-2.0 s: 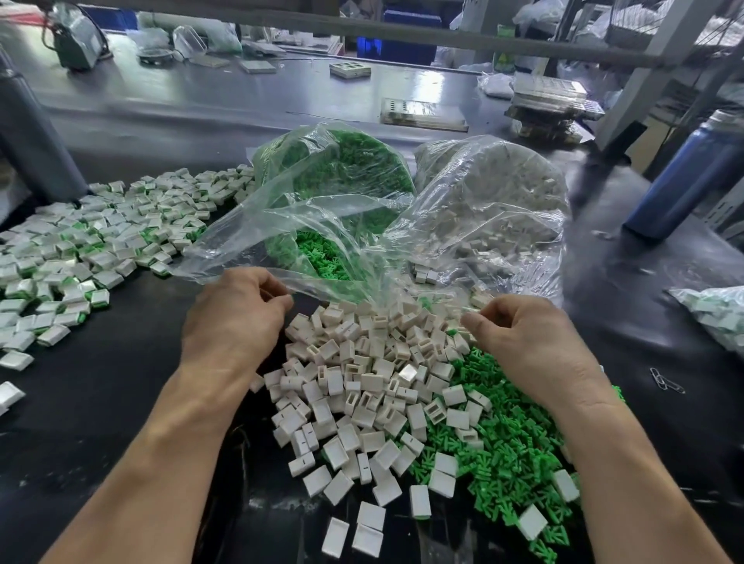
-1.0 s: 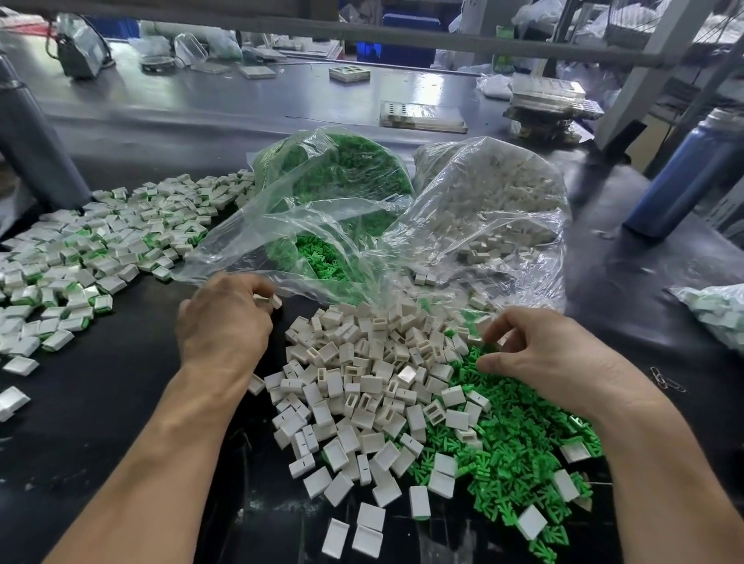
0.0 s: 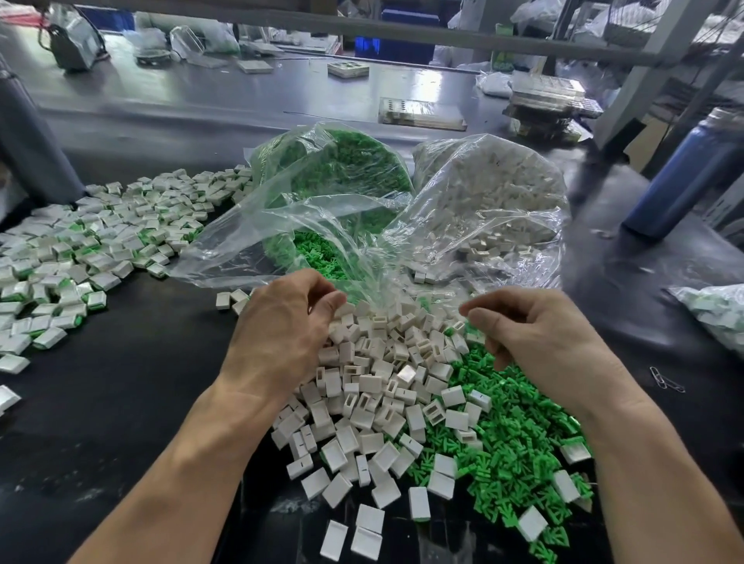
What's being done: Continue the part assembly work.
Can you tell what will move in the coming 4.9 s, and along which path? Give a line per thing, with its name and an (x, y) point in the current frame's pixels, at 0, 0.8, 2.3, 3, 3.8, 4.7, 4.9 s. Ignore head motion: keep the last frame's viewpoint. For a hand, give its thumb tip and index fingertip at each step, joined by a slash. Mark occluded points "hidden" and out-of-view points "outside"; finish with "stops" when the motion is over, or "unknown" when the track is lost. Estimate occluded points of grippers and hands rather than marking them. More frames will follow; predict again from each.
white plastic housing: (363, 306) (409, 290) (407, 301) (409, 304) (411, 313) (414, 301) (430, 310)
green plastic clip: hidden (422, 288) (420, 302) (420, 302) hidden (427, 299) (443, 309)
left hand: (345, 293)/(339, 296) (413, 312)/(411, 286) (400, 309)/(412, 282) (403, 311)/(418, 307) (403, 324)/(418, 328) (411, 313)/(424, 311) (433, 319)/(440, 312)
right hand: (471, 311)/(462, 310) (435, 304)/(424, 290) (425, 315)/(424, 301) (433, 298)/(428, 306) (418, 315)/(419, 316) (460, 270)/(426, 301) (464, 268)/(416, 341)

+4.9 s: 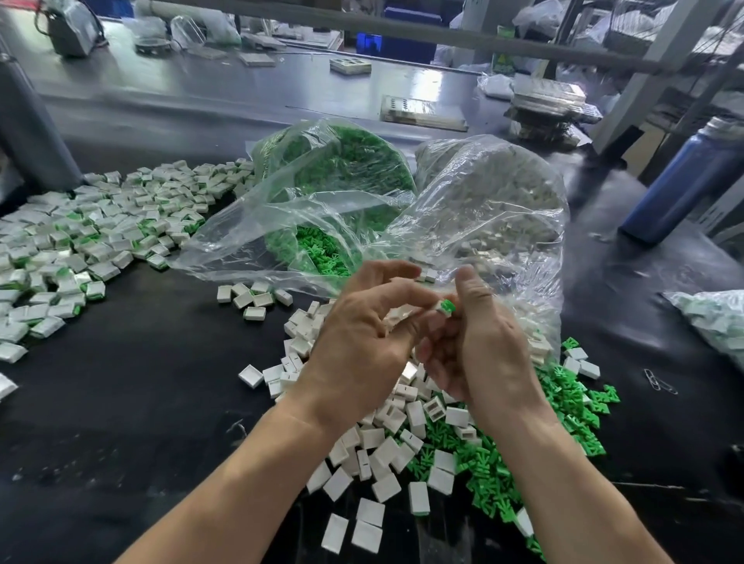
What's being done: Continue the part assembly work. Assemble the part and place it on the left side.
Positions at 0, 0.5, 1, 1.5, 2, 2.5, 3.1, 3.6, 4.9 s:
white plastic housing: (435, 307) (453, 314) (441, 302) (429, 291) (332, 290) (262, 289) hidden hidden hidden
green plastic clip: (448, 307) (461, 313) (450, 302) (438, 292) hidden hidden hidden hidden hidden
left hand: (437, 317)/(445, 310) (457, 327)/(457, 300) (460, 324)/(459, 316) (435, 304)/(432, 299) (342, 292)/(344, 281) (275, 284)/(267, 276) (438, 353)/(442, 330) (406, 307)/(405, 300) (407, 300)/(415, 279)
right hand: (469, 266)/(420, 338) (469, 278)/(425, 327) (470, 287)/(413, 286) (475, 265)/(439, 307) (451, 298)/(448, 308) (470, 317)/(479, 330) (463, 360)/(476, 348) (458, 350)/(468, 347) (464, 293)/(457, 286)

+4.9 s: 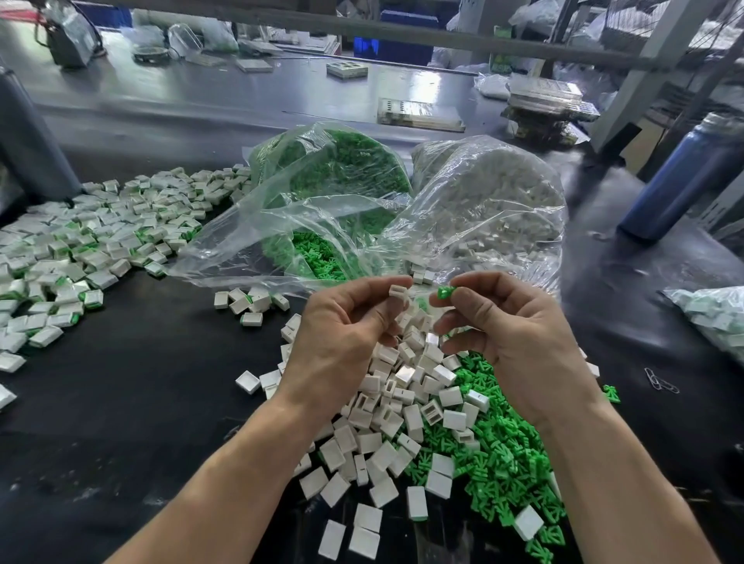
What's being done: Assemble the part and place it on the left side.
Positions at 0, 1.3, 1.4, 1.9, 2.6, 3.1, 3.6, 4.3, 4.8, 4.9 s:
white plastic housing: (399, 292) (415, 302) (411, 304) (403, 310) (405, 324) (415, 307) (413, 304) (405, 312) (406, 297) (418, 305)
green plastic clip: (444, 292) (440, 293) (441, 292) (418, 304) (419, 322) (425, 302) (422, 302) (412, 310) (416, 296) (431, 304)
left hand: (401, 303)/(409, 283) (420, 322)/(416, 303) (422, 324)/(411, 306) (421, 325)/(407, 311) (416, 336)/(410, 320) (421, 315)/(412, 304) (423, 316)/(418, 309) (407, 323)/(417, 318) (410, 306)/(411, 301) (418, 314)/(422, 308)
right hand: (458, 295)/(451, 289) (439, 302)/(440, 290) (441, 304)/(435, 287) (421, 317)/(424, 300) (424, 331)/(420, 317) (434, 306)/(431, 292) (432, 304)/(430, 294) (420, 318)/(417, 313) (438, 291)/(420, 292) (454, 278)/(413, 316)

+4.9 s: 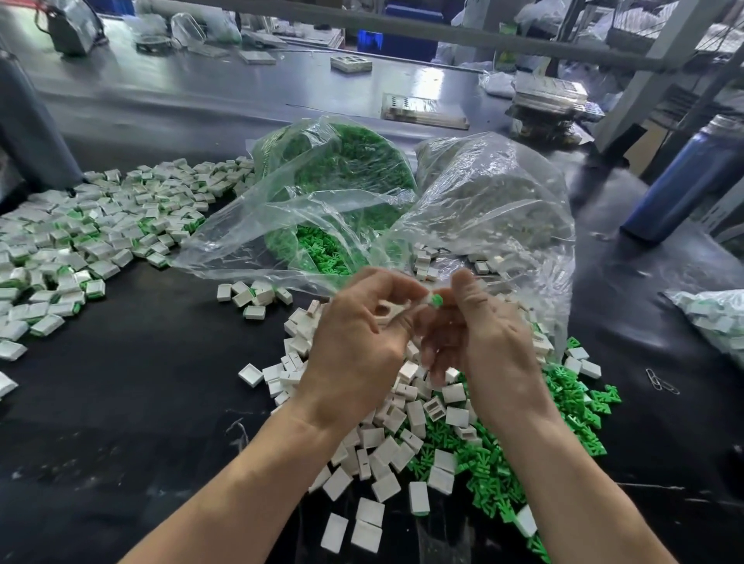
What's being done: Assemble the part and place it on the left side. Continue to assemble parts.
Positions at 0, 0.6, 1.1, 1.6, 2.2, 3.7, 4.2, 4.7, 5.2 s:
white plastic housing: (424, 301) (459, 314) (457, 315) (445, 304) (419, 299) hidden hidden (236, 317) (236, 317)
green plastic clip: (437, 300) (470, 314) (463, 309) (456, 304) (426, 298) hidden hidden (235, 325) (235, 325)
white plastic housing: hidden hidden hidden hidden hidden hidden hidden (374, 290) (410, 293)
green plastic clip: hidden hidden hidden hidden hidden hidden hidden (465, 310) (436, 298)
left hand: (424, 310)/(429, 304) (462, 325)/(462, 314) (458, 325)/(461, 316) (452, 316)/(453, 309) (424, 310)/(425, 303) (282, 291)/(288, 286) (311, 303)/(305, 300) (380, 297)/(377, 284) (415, 305)/(407, 293)
right hand: (461, 275)/(419, 313) (471, 274)/(423, 310) (466, 283)/(412, 295) (483, 264)/(421, 312) (431, 303)/(430, 301) (478, 349)/(494, 364) (461, 363)/(474, 354) (470, 303)/(467, 305) (451, 297)/(442, 291)

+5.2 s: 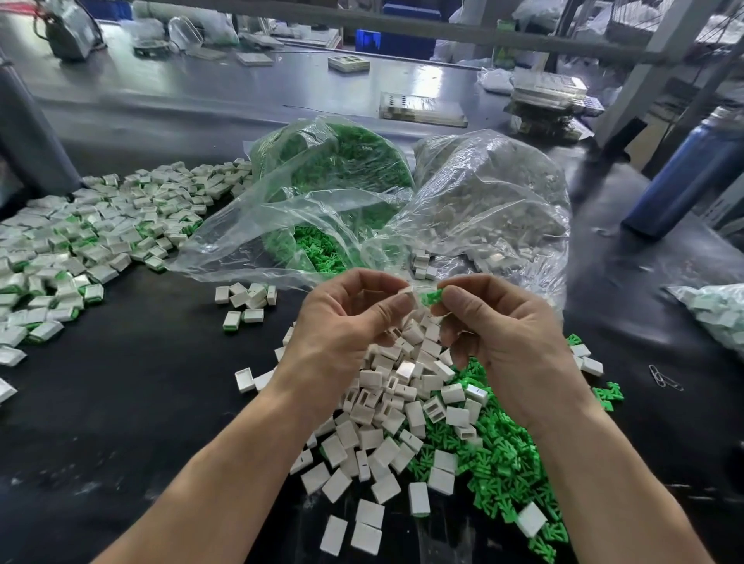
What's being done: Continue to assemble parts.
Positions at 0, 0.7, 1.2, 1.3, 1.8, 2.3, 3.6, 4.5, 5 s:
white plastic housing: (407, 292) (411, 295) (413, 303) (414, 303) (409, 308) hidden (456, 316) (447, 311) (415, 291)
green plastic clip: (432, 297) (430, 293) (423, 303) (424, 301) (417, 306) (415, 304) (465, 312) (459, 307) (423, 290)
left hand: (411, 304)/(404, 292) (423, 309)/(423, 292) (422, 314)/(420, 298) (424, 315)/(422, 301) (415, 314)/(422, 303) (405, 312)/(417, 298) (463, 327)/(461, 312) (457, 320)/(456, 308) (423, 302)/(424, 292)
right hand: (448, 296)/(439, 290) (442, 294)/(438, 290) (430, 311)/(430, 300) (431, 307)/(431, 294) (425, 312)/(421, 303) (422, 315)/(417, 301) (470, 282)/(421, 307) (466, 278)/(409, 298) (430, 294)/(426, 294)

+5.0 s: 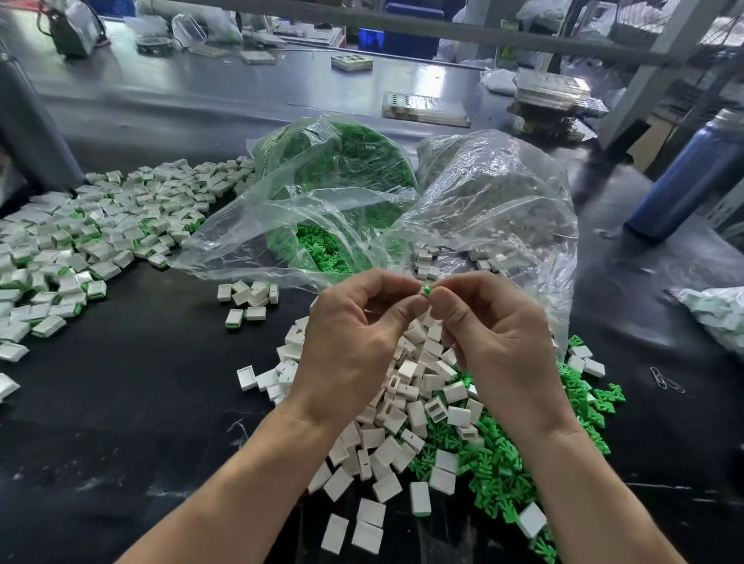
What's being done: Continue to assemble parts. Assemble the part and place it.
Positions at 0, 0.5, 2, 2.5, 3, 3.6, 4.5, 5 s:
white plastic housing: (420, 291) hidden (229, 283) stops
white plastic housing: hidden hidden hidden (404, 287) (418, 292) (417, 293) (417, 295) (422, 298)
green plastic clip: hidden hidden hidden (460, 292) (440, 294) (432, 289) stops
left hand: (426, 302)/(427, 292) (304, 288)/(308, 286) (373, 297)/(369, 292) (401, 302)/(403, 280) (417, 307)/(415, 288) (414, 304)/(415, 286) (416, 308)/(418, 291) (423, 310)/(423, 295)
right hand: (433, 294)/(429, 294) (459, 300)/(461, 324) (468, 361)/(479, 368) (461, 308)/(463, 295) (449, 295)/(444, 285) (440, 306)/(433, 278) (443, 298)/(444, 288) (437, 297)/(437, 295)

